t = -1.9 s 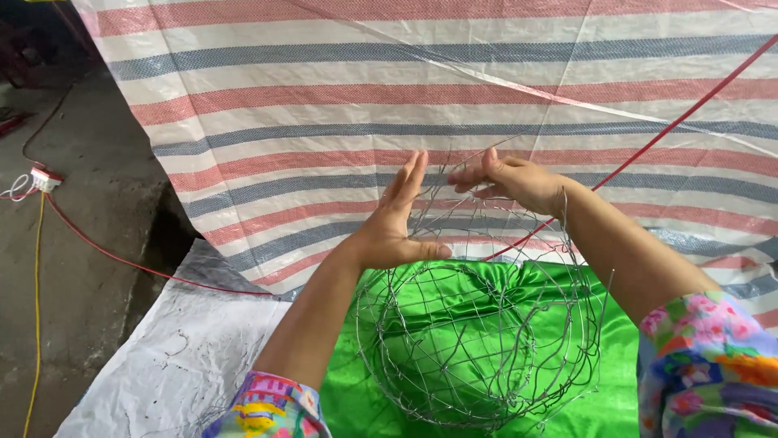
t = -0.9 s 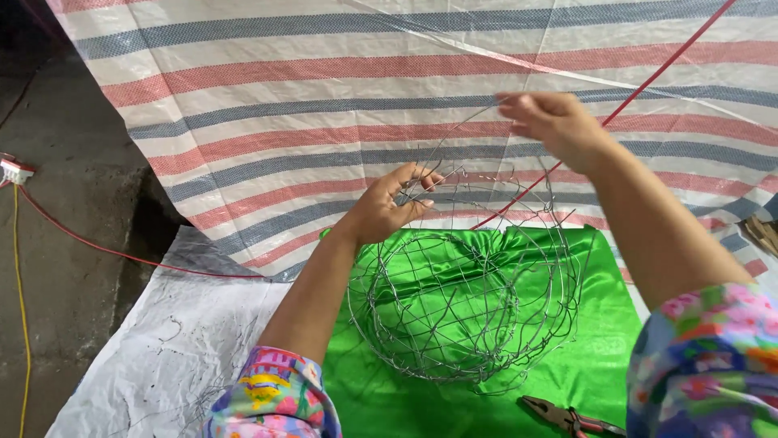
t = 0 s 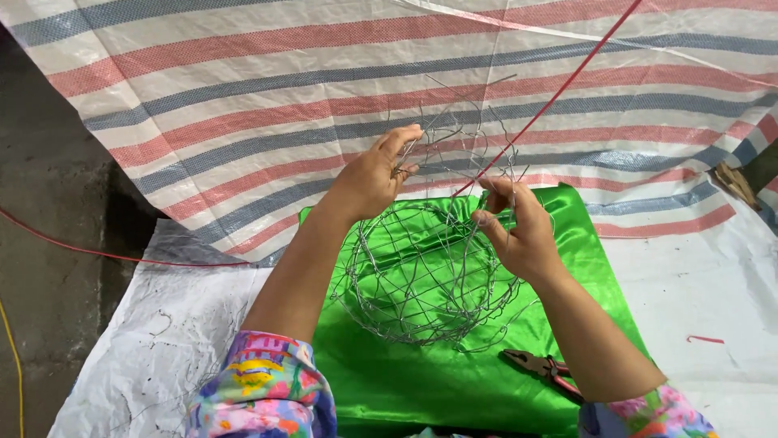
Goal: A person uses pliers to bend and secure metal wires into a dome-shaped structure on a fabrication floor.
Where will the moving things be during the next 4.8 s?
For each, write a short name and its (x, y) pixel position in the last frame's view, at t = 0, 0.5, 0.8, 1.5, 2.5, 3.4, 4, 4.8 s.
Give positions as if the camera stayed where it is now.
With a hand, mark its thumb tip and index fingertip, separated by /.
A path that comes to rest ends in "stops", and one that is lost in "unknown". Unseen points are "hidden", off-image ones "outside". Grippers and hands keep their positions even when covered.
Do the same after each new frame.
wire mesh dome frame: (435, 237) (438, 231) (437, 224) (423, 210) (433, 214) (433, 214) (433, 214) (429, 200)
red and black pliers: (547, 369) (547, 369) (547, 369) (547, 369) (547, 369) (562, 374) (589, 381) (559, 378)
left hand: (414, 172)/(420, 136) (389, 151)/(400, 124) (399, 150)/(398, 120) (375, 237)/(339, 147) (457, 300)/(395, 253) (427, 294)/(402, 266) (452, 318)/(401, 284) (409, 249)/(388, 228)
right hand: (468, 215)/(480, 181) (535, 275)/(562, 168) (450, 267)/(508, 176) (471, 269)/(512, 165) (513, 299)/(538, 261) (574, 397)/(584, 379) (593, 405)/(572, 386) (558, 396)/(542, 367)

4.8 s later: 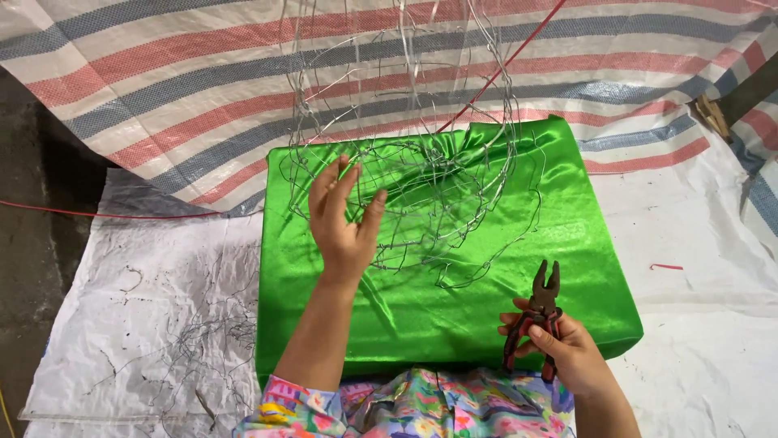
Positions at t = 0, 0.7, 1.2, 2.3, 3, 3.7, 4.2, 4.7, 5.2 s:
wire mesh dome frame: (404, 134) (362, 107) (356, 99) (368, 115) (371, 124) (369, 128) (365, 128) (366, 126) (375, 131)
red and black pliers: (539, 316) (454, 299) (445, 285) (448, 277) (450, 282) (448, 293) (454, 290) (454, 273) (455, 284)
left hand: (383, 191)/(358, 168) (319, 165)/(289, 137) (313, 167)/(286, 142) (321, 175)/(297, 155) (316, 180)/(289, 157) (297, 171)/(280, 151) (295, 173)/(279, 154) (291, 176)/(279, 156) (306, 180)/(289, 157)
right hand: (532, 330)/(517, 304) (456, 313)/(435, 296) (456, 296)/(433, 284) (452, 281)/(434, 276) (446, 284)/(434, 282) (447, 304)/(429, 288) (456, 300)/(439, 287) (457, 281)/(436, 271) (458, 288)/(441, 284)

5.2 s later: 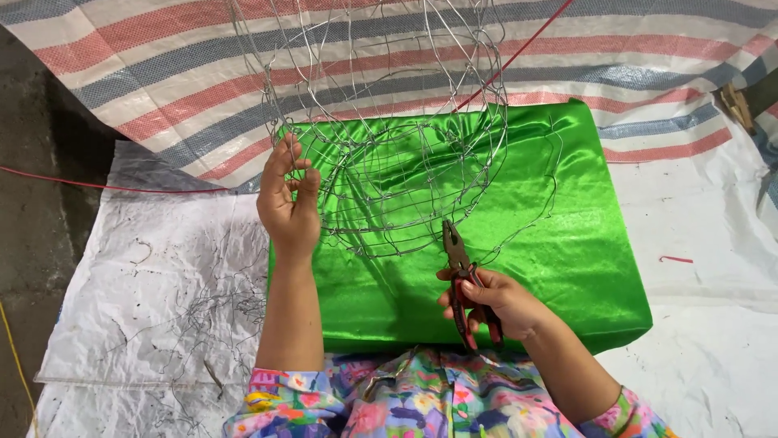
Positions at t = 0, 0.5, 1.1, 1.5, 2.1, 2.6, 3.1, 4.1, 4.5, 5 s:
wire mesh dome frame: (387, 119) (372, 121) (384, 126) (386, 128) (392, 130) (395, 133) (410, 140) (390, 98) (385, 98) (382, 105)
red and black pliers: (466, 280) (481, 280) (502, 260) (509, 255) (515, 250) (524, 251) (531, 249) (477, 241) (469, 229) (472, 234)
left hand: (315, 169)/(298, 144) (288, 174)/(274, 151) (317, 186)/(301, 159) (323, 184)/(308, 161) (332, 184)/(316, 164) (340, 184)/(325, 166) (353, 180)/(341, 160) (283, 123)/(279, 107) (277, 126)/(273, 109) (274, 128)/(269, 113)
right hand: (465, 282)/(447, 276) (477, 290)/(462, 271) (494, 275)/(505, 283) (508, 272)/(522, 278) (506, 264)/(529, 266) (507, 257)/(533, 270) (521, 257)/(540, 265) (474, 260)/(466, 238) (463, 249)/(457, 231) (466, 250)/(460, 236)

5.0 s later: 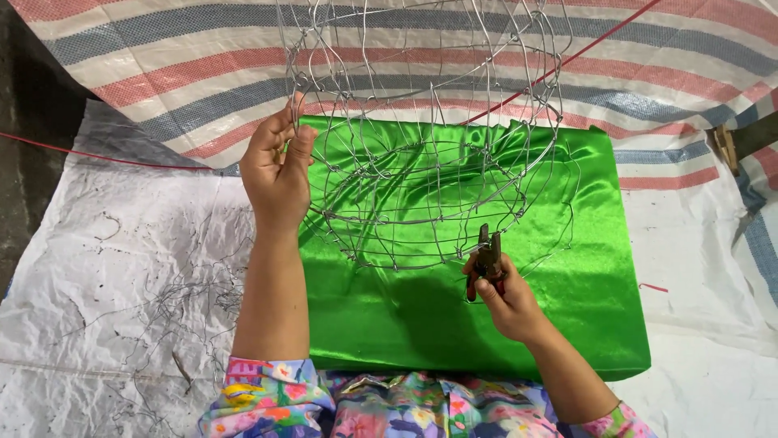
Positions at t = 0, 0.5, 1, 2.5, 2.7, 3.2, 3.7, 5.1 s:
wire mesh dome frame: (423, 122) (431, 131) (459, 160) (434, 147) (449, 159) (471, 165) (471, 166) (453, 153)
red and black pliers: (487, 263) (513, 287) (548, 303) (515, 305) (521, 321) (531, 328) (533, 359) (478, 331)
left hand: (304, 129)/(299, 111) (316, 128)/(311, 109) (375, 168)/(365, 140) (310, 149)/(309, 130) (342, 164)/(336, 140) (383, 197)/(378, 174) (395, 211)/(386, 194) (378, 198)/(364, 182)
right hand: (479, 279)/(474, 263) (505, 290)/(499, 283) (533, 310)/(549, 330) (503, 316)/(498, 309) (513, 329)/(513, 336) (524, 331)/(520, 330) (530, 371)/(514, 360) (479, 341)/(457, 306)

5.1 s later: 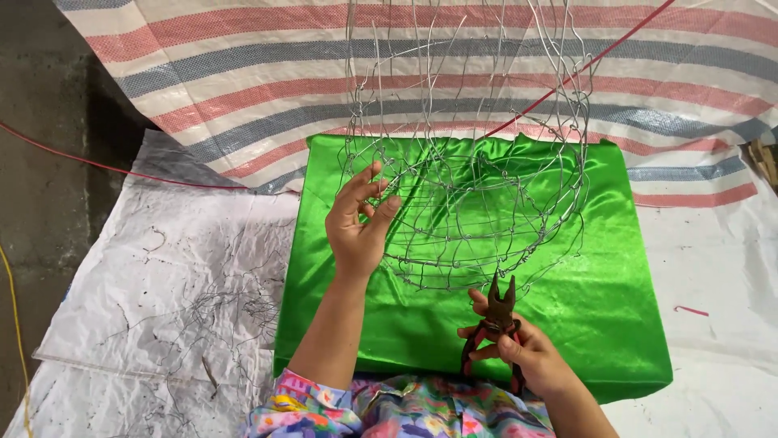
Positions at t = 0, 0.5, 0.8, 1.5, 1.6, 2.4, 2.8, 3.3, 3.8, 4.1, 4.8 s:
wire mesh dome frame: (468, 158) (469, 150) (460, 136) (466, 127) (468, 126) (457, 132) (452, 137) (441, 141) (442, 146) (439, 148) (422, 167)
red and black pliers: (497, 331) (488, 307) (496, 277) (512, 251) (517, 256) (499, 302) (510, 298) (522, 299) (532, 298) (535, 297) (563, 275)
left hand: (399, 202)/(385, 187) (403, 206)/(393, 179) (400, 213)/(349, 178) (426, 195)/(412, 184) (435, 190)/(415, 185) (444, 198)/(422, 198) (439, 210)/(420, 210) (428, 230)/(411, 231) (424, 248)/(409, 245) (421, 259)/(406, 254) (384, 295)/(365, 281)
right hand: (499, 340)/(476, 307) (487, 316)/(470, 293) (492, 278)/(476, 250) (511, 253)/(495, 223) (515, 259)/(499, 226) (492, 311)/(481, 283) (500, 305)/(495, 281) (511, 303)/(507, 278) (522, 301)/(518, 274) (523, 302)/(520, 277) (558, 276)/(556, 245)

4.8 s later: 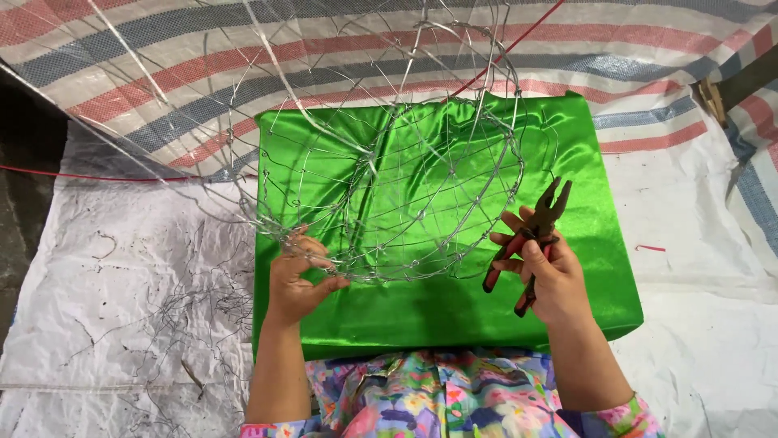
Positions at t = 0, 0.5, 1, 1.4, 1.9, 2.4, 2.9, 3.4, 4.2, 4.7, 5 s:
wire mesh dome frame: (377, 140) (370, 141) (362, 144) (382, 133) (352, 129) (349, 142) (354, 149) (355, 149) (357, 146) (370, 141) (365, 136)
red and black pliers: (532, 238) (523, 221) (506, 235) (502, 239) (484, 285) (480, 292) (476, 283) (478, 290) (475, 280) (469, 279) (464, 272)
left hand: (353, 282)/(331, 270) (327, 261)/(308, 255) (257, 235)/(194, 209) (410, 204)/(405, 172) (289, 174)/(296, 169) (290, 194)/(298, 196) (303, 205)/(309, 208) (301, 207)/(306, 212) (293, 202)/(299, 211) (285, 181)/(299, 190) (282, 172)/(296, 179)
right hand: (527, 240)/(523, 208) (516, 215)/(518, 193) (484, 236)/(496, 209) (477, 240)/(492, 211) (480, 304)/(459, 273) (482, 317)/(452, 291) (475, 306)/(452, 288) (483, 318)/(457, 293) (475, 301)/(465, 281) (465, 293)/(460, 265) (473, 282)/(465, 257)

